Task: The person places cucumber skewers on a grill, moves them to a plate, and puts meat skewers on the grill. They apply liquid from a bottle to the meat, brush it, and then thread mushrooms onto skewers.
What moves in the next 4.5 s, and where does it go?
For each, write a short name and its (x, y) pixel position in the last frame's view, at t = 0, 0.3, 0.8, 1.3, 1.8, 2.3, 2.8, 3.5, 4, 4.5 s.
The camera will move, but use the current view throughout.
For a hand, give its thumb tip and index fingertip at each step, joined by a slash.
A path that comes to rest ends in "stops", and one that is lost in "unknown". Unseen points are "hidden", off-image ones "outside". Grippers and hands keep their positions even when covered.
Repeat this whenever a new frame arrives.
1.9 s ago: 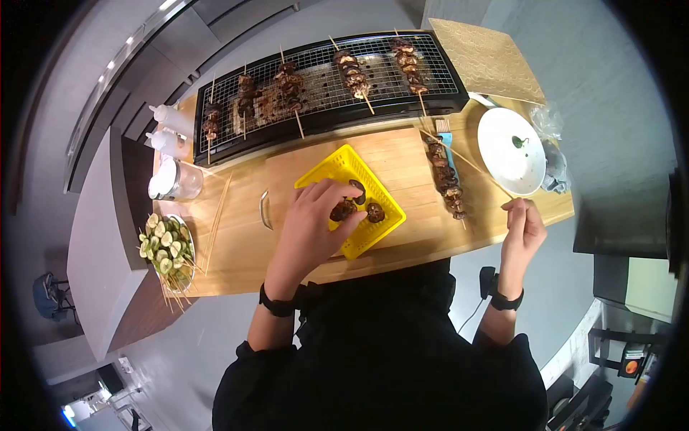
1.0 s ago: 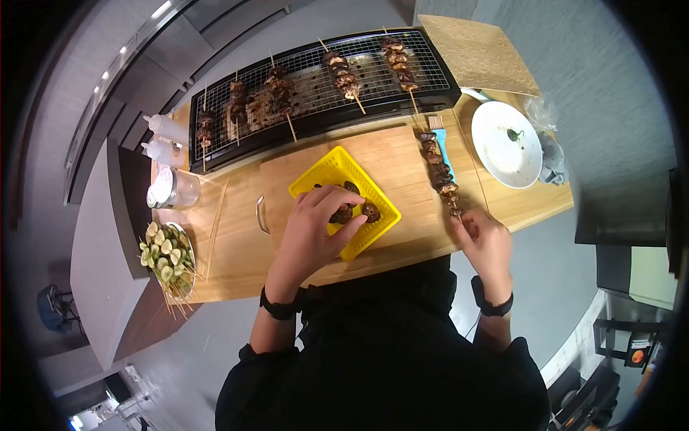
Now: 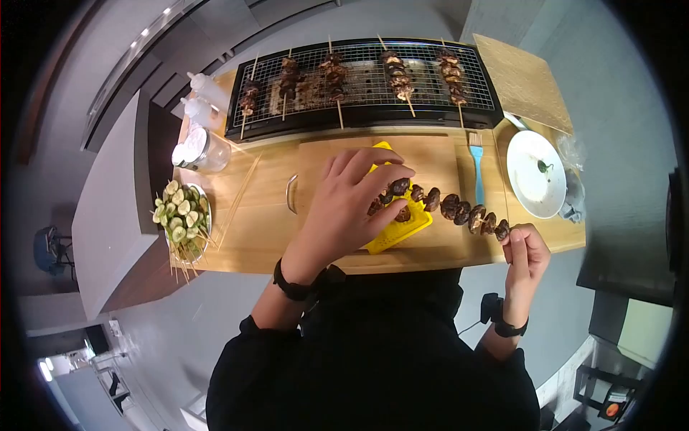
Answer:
bamboo skewer of mushrooms: (452, 208) (446, 210) (479, 213) (440, 211) (477, 214) (444, 215) (435, 225) (533, 236) (525, 203) (506, 187)
left hand: (400, 200)/(406, 176) (400, 206)/(402, 188) (383, 199)/(384, 176) (435, 231)/(445, 192) (395, 204)/(398, 179) (428, 226)/(438, 180) (437, 233)/(448, 214) (387, 202)/(392, 182) (392, 203)/(395, 186) (391, 207)/(393, 192)
right hand: (515, 231)/(506, 241) (513, 221)/(505, 235) (561, 231)/(547, 243) (499, 219)/(495, 229) (543, 229)/(532, 239) (494, 225)/(494, 235) (467, 228)/(473, 236) (599, 267)/(580, 278) (554, 249)/(543, 244) (527, 234)/(525, 231)

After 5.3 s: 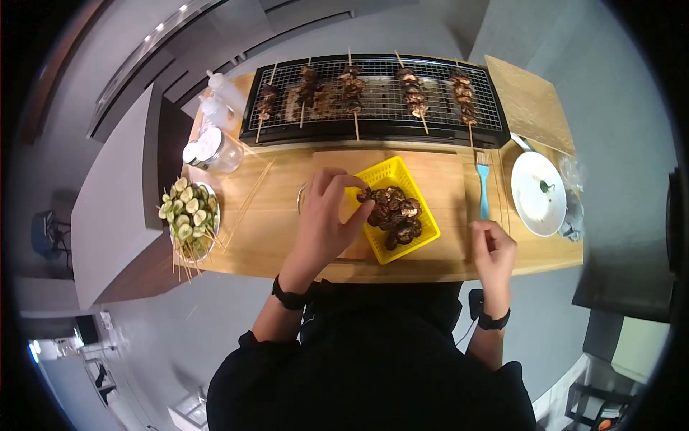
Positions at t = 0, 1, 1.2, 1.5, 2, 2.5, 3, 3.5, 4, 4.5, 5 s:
clear shaker jar with metal lid: (220, 150) (220, 150) (220, 150) (220, 150) (218, 149) (224, 150) (240, 97) (271, 101) (278, 59) (280, 97) (285, 76)
left hand: (366, 200)/(359, 188) (342, 199)/(330, 201) (308, 152)/(300, 153) (250, 125)/(255, 137) (278, 132)/(278, 130) (289, 136)/(286, 130) (263, 137)/(262, 112) (221, 138)/(253, 111) (240, 127)/(272, 109) (236, 132)/(264, 108) (236, 129)/(255, 119)
right hand: (476, 227)/(477, 228) (425, 226)/(439, 239) (431, 213)/(444, 226) (350, 164)/(360, 163) (211, 156)/(198, 136) (211, 163)/(202, 139) (217, 117)/(204, 74) (235, 128)/(228, 84) (244, 76)/(246, 40) (237, 122)/(235, 85) (253, 100)/(254, 66)

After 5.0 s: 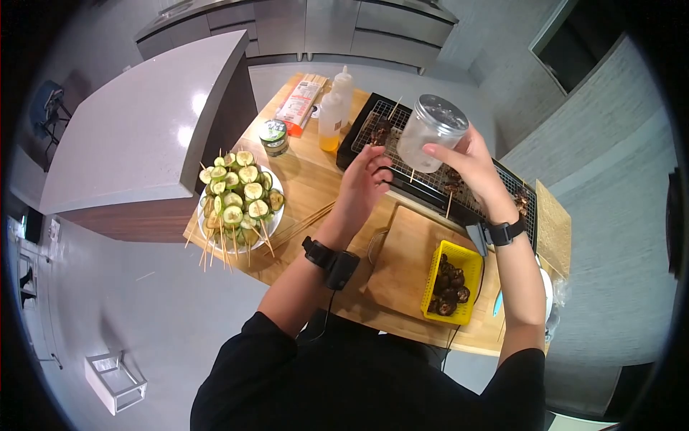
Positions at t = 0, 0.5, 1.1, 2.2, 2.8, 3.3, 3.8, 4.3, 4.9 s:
clear shaker jar with metal lid: (432, 134) (435, 126) (410, 127) (415, 111) (415, 105) (413, 126) (407, 115) stops
left hand: (363, 149)/(382, 151) (362, 151)/(354, 173) (370, 161)/(358, 177) (369, 161)/(362, 176) (367, 156)/(369, 174) (370, 157)/(374, 178) (374, 157)/(373, 176) (379, 163)/(374, 181) (391, 175)/(382, 194)
right hand: (427, 149)/(433, 116) (433, 147)/(439, 103) (414, 152)/(409, 107) (420, 133)/(416, 91) (413, 128)/(419, 85) (419, 150)/(412, 106) (413, 136)/(408, 91) (421, 136)/(409, 96) (419, 139)/(407, 97)

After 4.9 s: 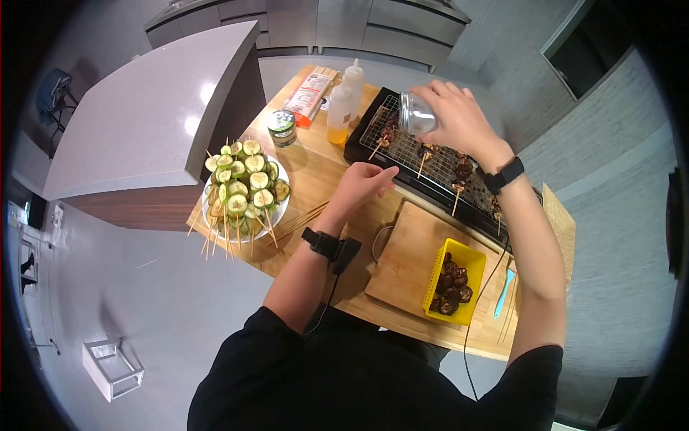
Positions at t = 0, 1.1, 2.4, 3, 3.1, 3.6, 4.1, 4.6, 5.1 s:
clear shaker jar with metal lid: (418, 114) (458, 133) (470, 131) (460, 132) (462, 130) (464, 137) (468, 142) (470, 135) (466, 133)
grilled meat skewer: (427, 150) (432, 140) (440, 137) (435, 147) (434, 143) (436, 149) (441, 149) (440, 144) (427, 136)
left hand: (399, 169)/(389, 188) (425, 168)/(429, 186) (422, 167)/(428, 185) (420, 168)/(426, 185) (422, 167)/(428, 185) (424, 169)/(430, 187) (428, 172)/(435, 190) (425, 170)/(432, 187) (419, 167)/(425, 185)
right hand: (429, 135)/(418, 92) (467, 156)/(460, 113) (474, 154)/(473, 110) (464, 156)/(462, 112) (465, 156)/(463, 110) (468, 161)/(466, 116) (472, 166)/(469, 123) (473, 158)/(473, 116) (468, 158)/(470, 113)

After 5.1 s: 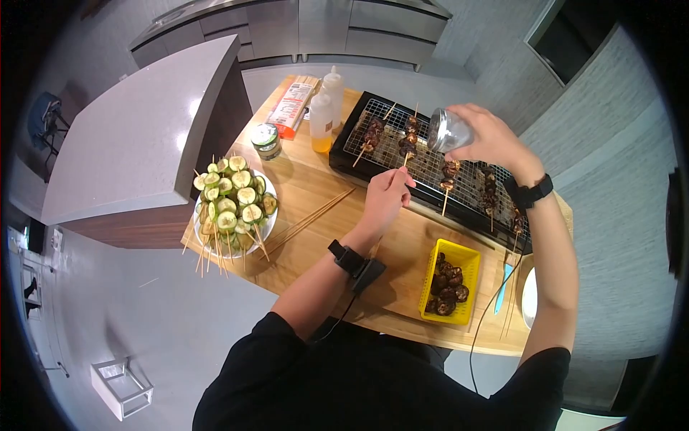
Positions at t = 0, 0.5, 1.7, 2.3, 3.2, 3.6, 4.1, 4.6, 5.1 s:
clear shaker jar with metal lid: (449, 130) (444, 134) (486, 176) (486, 156) (498, 162) (485, 176) (497, 163) (498, 171) (538, 186)
left hand: (403, 169)/(412, 187) (406, 171)/(415, 189) (448, 205)/(447, 217) (446, 205)/(439, 219) (446, 198)/(447, 213) (449, 200)/(447, 215) (450, 201)/(448, 215) (451, 201)/(452, 215) (475, 210)/(467, 229)
right hand: (452, 156)/(451, 110) (448, 155)/(444, 113) (487, 196)/(491, 153) (486, 177)/(489, 135) (496, 187)/(503, 144) (485, 197)/(489, 154) (494, 188)/(501, 148) (496, 193)/(505, 152) (532, 210)/(545, 173)

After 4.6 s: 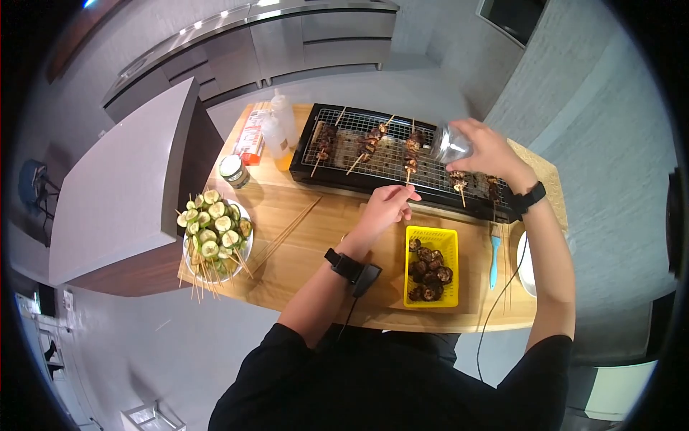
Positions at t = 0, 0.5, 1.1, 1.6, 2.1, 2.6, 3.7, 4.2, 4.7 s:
clear shaker jar with metal lid: (452, 144) (498, 148) (492, 159) (493, 147) (507, 164) (490, 168) (517, 161) (529, 193) (521, 163)
left hand: (411, 187)/(417, 200) (430, 189)/(430, 210) (474, 204)/(471, 208) (475, 196)/(472, 205) (469, 198)/(471, 206) (468, 201)/(467, 208) (504, 219)/(500, 226) stops
right hand: (455, 167)/(455, 124) (497, 175)/(503, 133) (494, 180)/(491, 140) (493, 167)/(497, 127) (508, 186)/(511, 145) (492, 188)/(489, 148) (514, 181)/(520, 143) (530, 214)/(532, 176) (520, 180)/(525, 147)

